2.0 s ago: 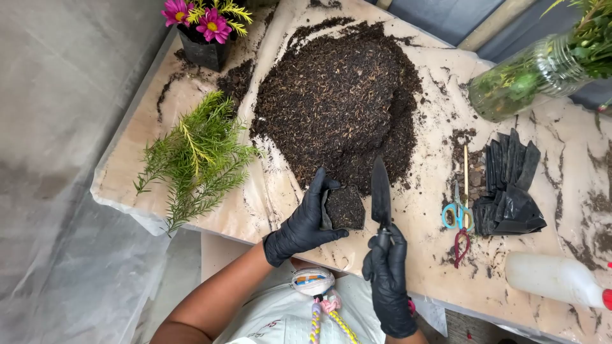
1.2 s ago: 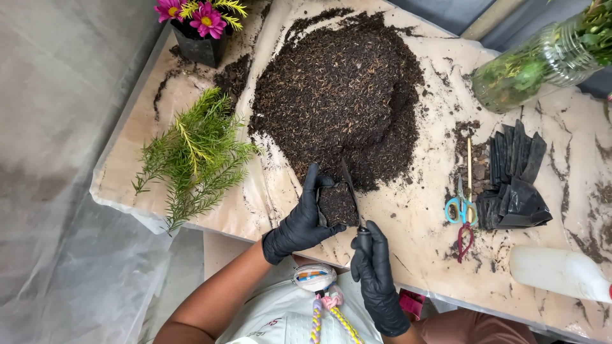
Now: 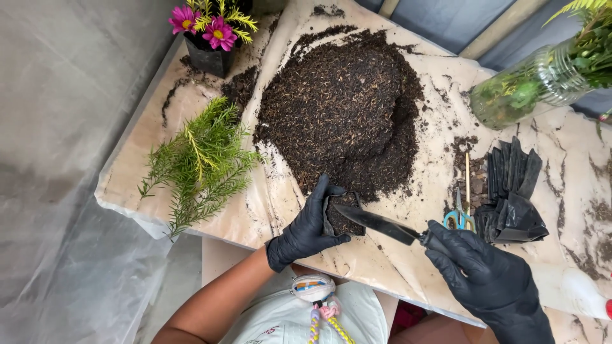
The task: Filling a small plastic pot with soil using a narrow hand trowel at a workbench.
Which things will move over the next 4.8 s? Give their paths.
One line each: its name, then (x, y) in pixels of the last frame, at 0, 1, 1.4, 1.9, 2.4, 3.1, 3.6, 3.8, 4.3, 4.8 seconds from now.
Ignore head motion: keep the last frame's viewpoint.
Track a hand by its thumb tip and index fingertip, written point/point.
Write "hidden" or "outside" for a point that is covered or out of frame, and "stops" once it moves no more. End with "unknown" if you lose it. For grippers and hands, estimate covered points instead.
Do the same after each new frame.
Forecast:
narrow black hand trowel: (394, 230) (394, 232) (418, 219) (391, 208) (418, 214) (409, 222) (405, 211) (407, 228) (397, 231) (400, 224)
left hand: (350, 238)/(324, 178) (350, 239)/(325, 178) (349, 237)/(326, 178) (349, 238)/(325, 177) (350, 235)/(330, 179) (356, 238)/(340, 174) (354, 239)/(334, 176) (354, 239)/(330, 174) stops
right hand: (434, 254)/(436, 234) (435, 251)/(433, 230) (443, 230)/(437, 231) (411, 219)/(411, 216) (448, 232)/(441, 223) (445, 230)/(441, 217) (440, 227)/(446, 200) (447, 245)/(449, 216) (431, 243)/(433, 220) (436, 243)/(439, 216)

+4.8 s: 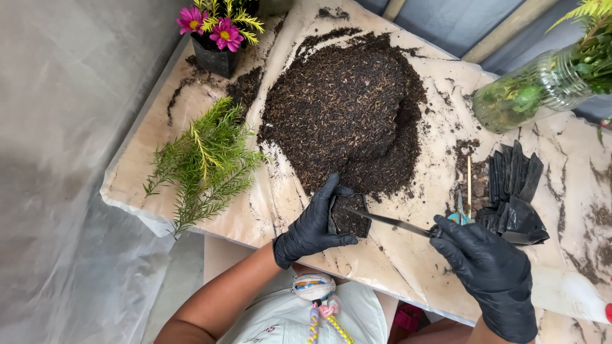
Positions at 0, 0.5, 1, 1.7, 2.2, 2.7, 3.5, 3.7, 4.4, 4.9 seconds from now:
narrow black hand trowel: (404, 226) (396, 225) (391, 229) (388, 231) (390, 230) (390, 230) (389, 229) (390, 228) (387, 217) (406, 199)
right hand: (440, 245)/(443, 218) (425, 245)/(430, 226) (420, 248)/(425, 229) (418, 252)/(423, 231) (421, 248)/(426, 230) (419, 250)/(423, 230) (421, 248)/(426, 229) (421, 247)/(425, 227) (422, 234)/(425, 205) (440, 221)/(433, 208)

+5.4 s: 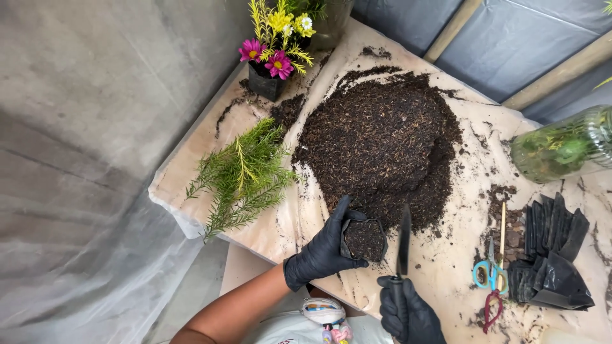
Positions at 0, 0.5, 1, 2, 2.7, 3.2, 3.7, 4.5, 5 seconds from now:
small black plastic pot of soil: (363, 240) (365, 240) (329, 216) (319, 212) (319, 211) (318, 212) (320, 214) stops
narrow black hand trowel: (403, 253) (388, 252) (384, 248) (348, 230) (366, 233) (359, 219) (419, 243) (413, 244) (394, 232)
left hand: (366, 264)/(345, 198) (365, 265)/(345, 199) (334, 238)/(303, 180) (327, 235)/(298, 174) (327, 239)/(294, 175) (325, 238)/(293, 176) (327, 240)/(295, 177) stops
right hand: (405, 283)/(378, 282) (387, 280)/(360, 284) (394, 276)/(374, 274) (356, 255)/(328, 266) (402, 244)/(395, 212) (393, 227)/(386, 196) (453, 266)/(446, 256) (441, 266)/(440, 251) (431, 250)/(427, 233)

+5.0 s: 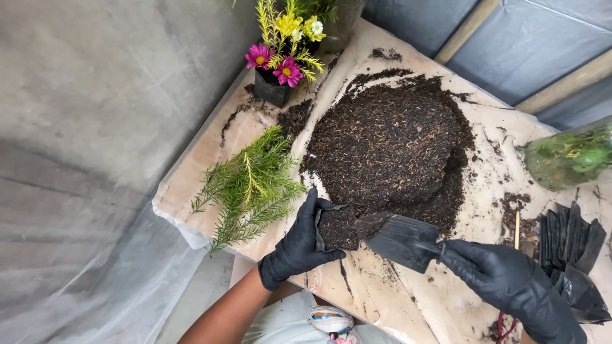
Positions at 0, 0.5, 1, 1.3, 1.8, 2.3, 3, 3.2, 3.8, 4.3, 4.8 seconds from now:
narrow black hand trowel: (409, 244) (396, 232) (426, 229) (448, 227) (388, 249) (379, 239) (380, 244) (380, 240) (380, 235) (384, 239) (376, 238)
right hand: (449, 264)/(443, 246) (437, 254)/(431, 226) (461, 249)/(453, 238) (477, 258)/(486, 229) (429, 262)/(426, 233) (418, 254)/(416, 225) (419, 259)/(415, 229) (419, 253)/(416, 224) (419, 248)/(414, 219) (423, 254)/(420, 224) (415, 252)/(412, 223)

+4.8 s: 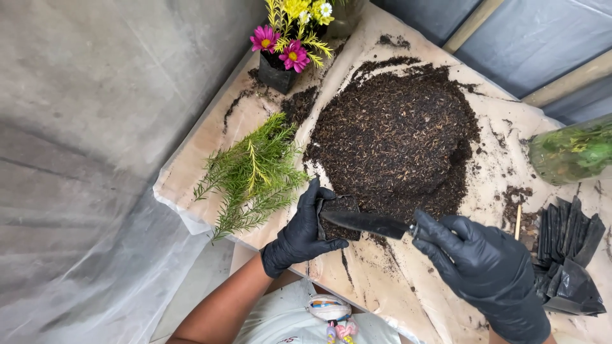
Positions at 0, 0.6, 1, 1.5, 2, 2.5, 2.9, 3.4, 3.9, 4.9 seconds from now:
narrow black hand trowel: (382, 226) (389, 243) (392, 240) (393, 226) (405, 216) (368, 235) (369, 233) (364, 227) (361, 267) (357, 254)
left hand: (345, 242)/(315, 181) (344, 249)/(317, 181) (346, 249)/(318, 179) (345, 245)/(317, 177) (346, 245)/(317, 179) (347, 244)/(318, 179) (347, 253)/(314, 178) (317, 237)/(311, 180) (311, 206)/(333, 172) (320, 203)/(343, 173)
right hand: (421, 240)/(419, 212) (430, 260)/(426, 229) (434, 258)/(431, 227) (432, 241)/(430, 212) (419, 250)/(399, 260) (378, 267)/(348, 272) (378, 265)/(349, 267) (370, 261)/(340, 264) (397, 268)/(394, 248) (395, 259)/(395, 240)

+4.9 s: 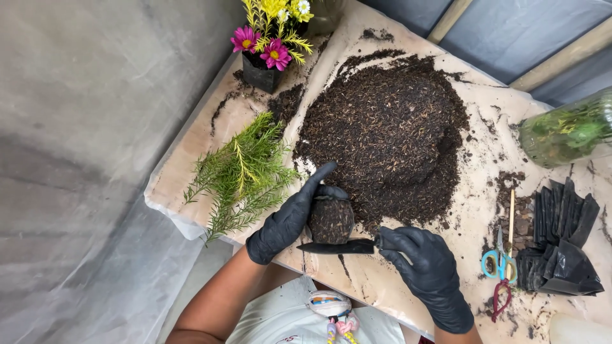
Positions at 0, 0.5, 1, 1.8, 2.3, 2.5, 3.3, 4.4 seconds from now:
narrow black hand trowel: (350, 247) (359, 236) (351, 234) (386, 239) (370, 247) (367, 248) (381, 258) (361, 232)
left hand: (305, 198)/(330, 167) (291, 223)/(294, 185) (300, 217)/(308, 186) (336, 251)/(317, 184) (336, 244)/(316, 178) (337, 245)/(316, 178) (337, 247)/(315, 178) (340, 247)/(310, 179)
right hand: (388, 250)/(386, 231) (368, 269)/(338, 274) (358, 267)/(330, 271) (405, 264)/(403, 249) (401, 256)/(400, 234) (401, 254)/(399, 234) (421, 267)/(417, 244) (363, 264)/(336, 269)

